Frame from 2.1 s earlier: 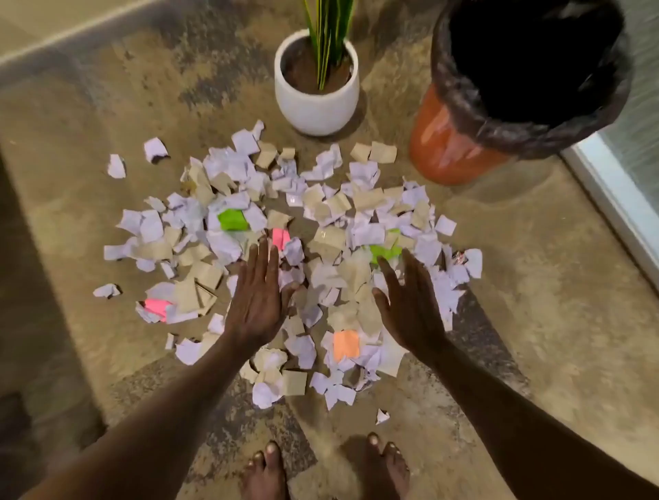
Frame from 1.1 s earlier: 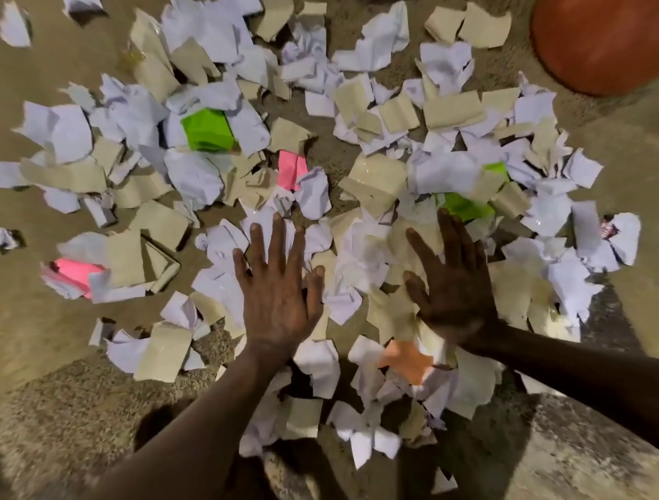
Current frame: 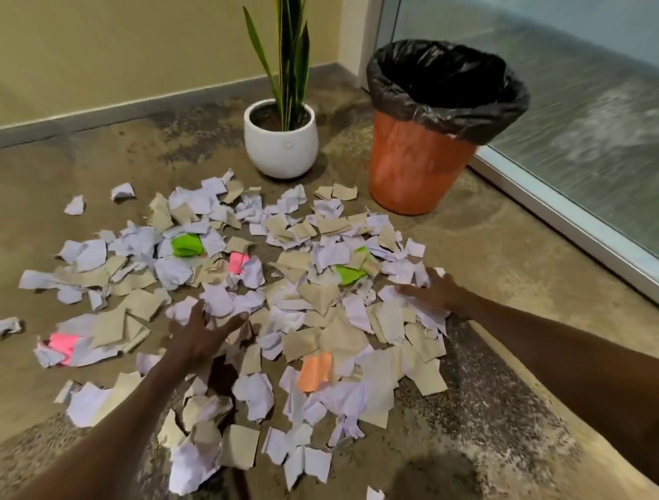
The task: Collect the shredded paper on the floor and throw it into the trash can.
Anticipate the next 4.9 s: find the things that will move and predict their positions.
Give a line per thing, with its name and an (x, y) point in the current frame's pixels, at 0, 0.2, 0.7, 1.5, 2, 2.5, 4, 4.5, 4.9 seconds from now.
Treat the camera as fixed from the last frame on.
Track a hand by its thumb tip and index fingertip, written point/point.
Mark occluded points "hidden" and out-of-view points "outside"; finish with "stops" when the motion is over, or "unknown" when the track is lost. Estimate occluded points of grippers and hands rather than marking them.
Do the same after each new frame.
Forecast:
bunch of white and beige paper scraps: (329, 307) (315, 307) (306, 312) (320, 301) (329, 256) (422, 90) hidden hidden hidden
bunch of paper scraps with an orange piece: (324, 359) (324, 359) (324, 359) (324, 359) (324, 359) (324, 359) (330, 337) (320, 334) (316, 339)
left hand: (249, 315)/(206, 301) (275, 328)/(234, 302) (308, 347)/(259, 309) (286, 317)/(279, 318) (302, 239)/(298, 244) (393, 72)/(411, 79) (317, 303)/(283, 281) (319, 349)/(296, 291) (308, 370)/(307, 322)
right hand: (394, 286)/(422, 269) (364, 303)/(390, 275) (338, 350)/(342, 304) (366, 309)/(364, 295) (372, 256)/(361, 250) (442, 95)/(431, 89) (364, 314)/(399, 311) (332, 369)/(335, 288) (332, 371)/(327, 321)

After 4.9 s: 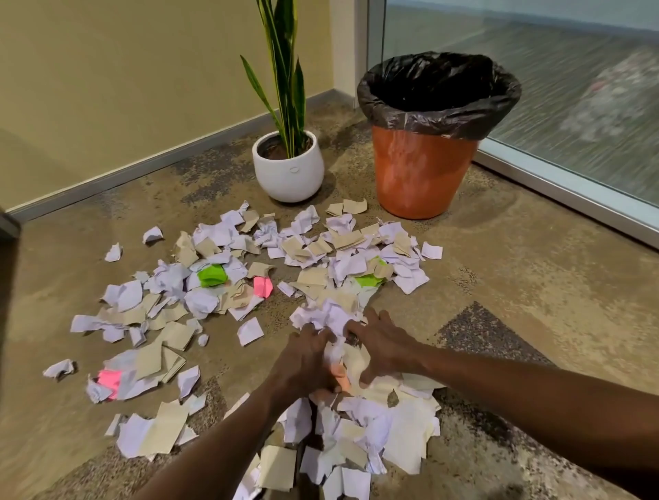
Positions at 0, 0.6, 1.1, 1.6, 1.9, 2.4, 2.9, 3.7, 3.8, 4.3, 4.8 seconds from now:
bunch of paper scraps with an orange piece: (342, 353) (342, 328) (343, 294) (357, 255) (382, 153) (435, 61) hidden hidden hidden hidden hidden
bunch of paper scraps with a green piece: (355, 276) (355, 276) (355, 276) (355, 276) (355, 276) (355, 276) (355, 276) (354, 281) (355, 281) (344, 282) (336, 303)
left hand: (337, 385)/(331, 337) (317, 341)/(313, 326) (309, 289)/(295, 272) (328, 238)/(317, 225) (347, 142)/(339, 137) (433, 32)/(413, 50) (376, 101)/(385, 114) (317, 342)/(298, 290) (311, 333)/(301, 288) (302, 322)/(300, 272) (308, 330)/(320, 293)
right hand: (363, 384)/(351, 334) (373, 336)/(368, 324) (380, 293)/(377, 280) (396, 261)/(392, 245) (428, 163)/(423, 148) (451, 68)/(451, 59) (444, 92)/(439, 96) (396, 274)/(396, 269) (399, 256)/(412, 242) (353, 266)/(368, 234) (358, 314)/(347, 283)

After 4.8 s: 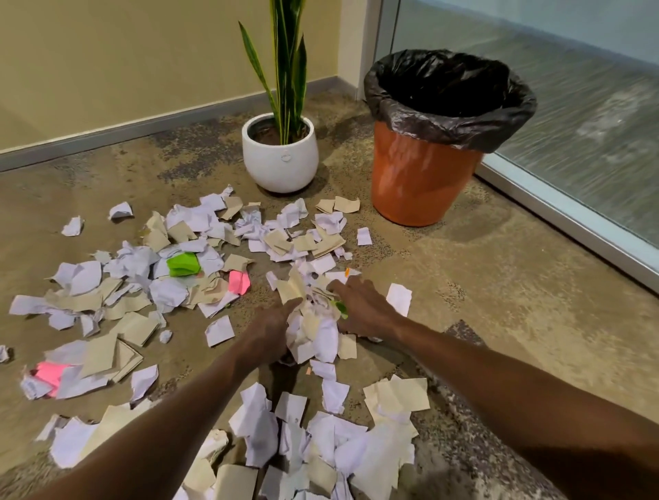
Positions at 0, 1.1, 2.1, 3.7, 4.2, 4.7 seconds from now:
bunch of paper scraps with a green piece: (317, 309) (317, 328) (325, 336) (360, 236) (444, 61) (436, 103)
left hand: (284, 335)/(300, 295) (296, 347)/(299, 318) (319, 391)/(311, 313) (296, 251)/(298, 240) unknown
right hand: (339, 323)/(331, 287) (346, 318)/(328, 300) (351, 380)/(328, 312) (386, 253)/(385, 231) (456, 77)/(469, 55) (446, 91)/(453, 86)

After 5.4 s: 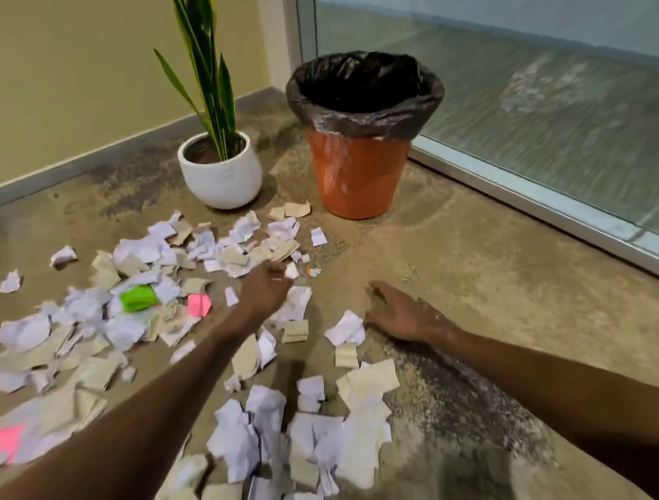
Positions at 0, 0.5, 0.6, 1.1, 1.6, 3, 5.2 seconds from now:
bunch of white and beige paper scraps: (319, 428) (318, 428) (327, 422) (322, 426) (286, 410) (284, 386) (359, 55)
left hand: (292, 281)/(288, 275) (323, 401)/(300, 340) (339, 433)/(319, 356) outside/(321, 373) (207, 437)/(160, 408) (289, 420)/(263, 347) unknown
right hand: (364, 313)/(371, 285) (362, 371)/(377, 328) (360, 396)/(370, 349) (334, 464)/(332, 381) outside/(285, 492) (298, 422)/(273, 342) (383, 53)/(366, 50)

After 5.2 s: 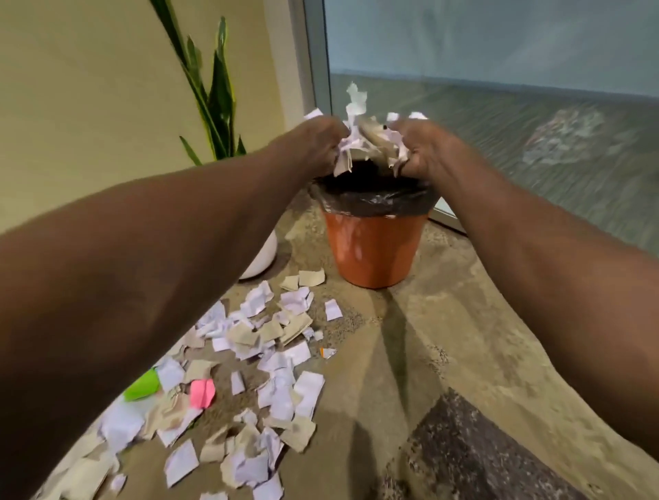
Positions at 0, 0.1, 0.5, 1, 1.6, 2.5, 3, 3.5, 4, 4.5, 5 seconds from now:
bunch of white and beige paper scraps: (366, 139) (368, 158) (362, 188) hidden hidden hidden hidden hidden hidden hidden hidden
bunch of white and beige paper scraps: (270, 423) (270, 423) (270, 423) (270, 423) (270, 423) (275, 423) (236, 467) (246, 466) (222, 401) (280, 231) (361, 128)
right hand: (391, 134)/(373, 133) (391, 114)/(371, 133) (371, 117)/(375, 127) (298, 399)/(295, 378) outside (291, 387)/(321, 349) outside/(231, 418) (257, 463)/(244, 442) (256, 392)/(250, 392) (312, 247)/(312, 246) (368, 139)/(364, 131)

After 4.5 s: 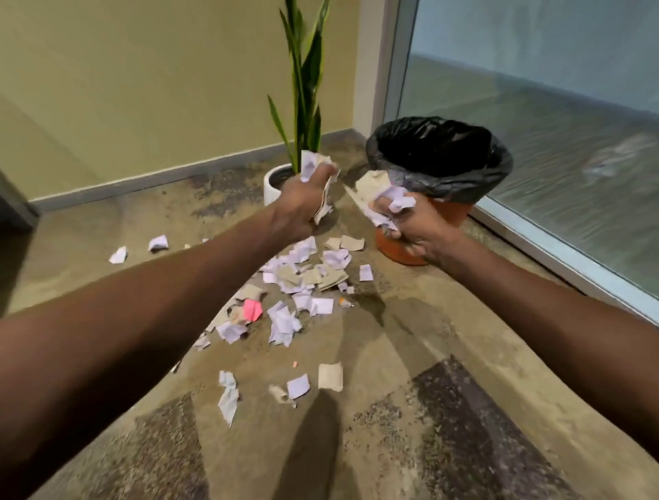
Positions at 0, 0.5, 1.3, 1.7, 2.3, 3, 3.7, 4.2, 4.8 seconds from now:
bunch of white and beige paper scraps: (352, 191) (434, 121) hidden hidden hidden hidden hidden hidden hidden
heap of white, beige and pink paper scraps: (301, 283) (301, 283) (301, 283) (301, 283) (301, 283) (301, 283) (294, 284) (284, 288) (283, 311)
left hand: (338, 168)/(335, 181) (419, 102)/(411, 113) (352, 159)/(352, 159) (254, 341)/(254, 349) (262, 353)/(257, 351) (249, 388)/(243, 387) (276, 346)/(224, 314) (278, 351)/(228, 312) (273, 349)/(280, 277)
right hand: (374, 209)/(375, 207) (437, 130)/(437, 124) (344, 202)/(344, 207) (292, 402)/(287, 406) (311, 373)/(309, 382) (319, 334)/(318, 341) (320, 256)/(327, 253) (304, 250)/(314, 246) (309, 344)/(284, 286)

